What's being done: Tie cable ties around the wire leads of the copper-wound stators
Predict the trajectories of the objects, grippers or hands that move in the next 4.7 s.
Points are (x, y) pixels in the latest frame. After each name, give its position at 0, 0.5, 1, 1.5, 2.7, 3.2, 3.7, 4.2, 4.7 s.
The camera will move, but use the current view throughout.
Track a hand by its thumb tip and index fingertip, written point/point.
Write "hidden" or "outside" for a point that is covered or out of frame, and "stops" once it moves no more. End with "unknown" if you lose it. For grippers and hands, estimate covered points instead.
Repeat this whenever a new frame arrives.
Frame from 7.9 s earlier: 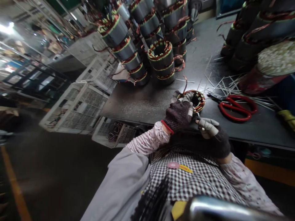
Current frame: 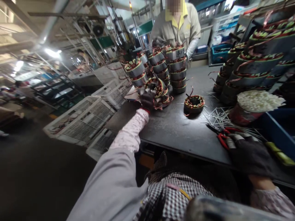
copper-wound stator: (157, 90) (186, 130) (188, 125) (187, 124) (186, 126) (186, 129) (187, 129) (187, 129) (185, 128)
white cable tie: hidden hidden hidden hidden hidden (202, 145) (200, 148) (195, 140) (195, 138)
left hand: (165, 100)/(159, 97) (184, 143)/(186, 135) (181, 112)/(183, 116) (190, 142)/(194, 132) (189, 134)/(190, 131) (193, 139)/(194, 134) (190, 135)/(189, 128) (193, 138)/(193, 136) (193, 138)/(194, 135)
right hand: (227, 138)/(228, 137) (229, 138)/(232, 137) (214, 121)/(212, 124) (259, 115)/(270, 114) (203, 124)/(201, 122) (217, 163)/(216, 163) (210, 166)/(207, 157) (195, 142)/(198, 141) (195, 140)/(196, 138)

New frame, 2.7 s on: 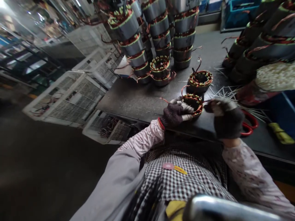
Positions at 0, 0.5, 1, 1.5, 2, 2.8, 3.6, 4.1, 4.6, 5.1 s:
white cable tie: hidden (205, 125) (205, 128) (200, 120) (197, 117) (198, 123) hidden hidden (222, 108) (227, 98)
left hand: (191, 115)/(192, 112) (195, 120)/(196, 114) (192, 115)/(192, 108) (195, 119)/(196, 117) (195, 118)/(197, 115) (197, 119)/(198, 116) (197, 123)/(197, 118) (200, 125)/(198, 114) (183, 115)/(190, 119) (187, 121)/(190, 121)
right hand: (209, 103)/(207, 101) (221, 143)/(218, 143) (212, 145)/(211, 138) (199, 123)/(202, 121) (200, 121)/(200, 119) (213, 116)/(214, 117) unknown

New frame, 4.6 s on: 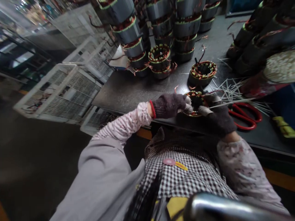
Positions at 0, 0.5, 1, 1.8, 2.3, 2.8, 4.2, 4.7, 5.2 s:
white cable tie: (228, 103) (235, 92) (235, 92) (235, 92) (235, 92) (235, 92) hidden hidden hidden
white cable tie: hidden hidden hidden hidden (202, 113) (211, 113) hidden hidden hidden
left hand: (185, 111)/(192, 115) (188, 118)/(192, 117) (198, 112)/(200, 109) (200, 112)/(200, 111) (202, 114)/(202, 112) (199, 112)/(200, 108) (193, 111)/(198, 106) (192, 102)/(196, 98) (195, 109)/(196, 103)
right hand: (196, 107)/(199, 97) (283, 87)/outside unknown

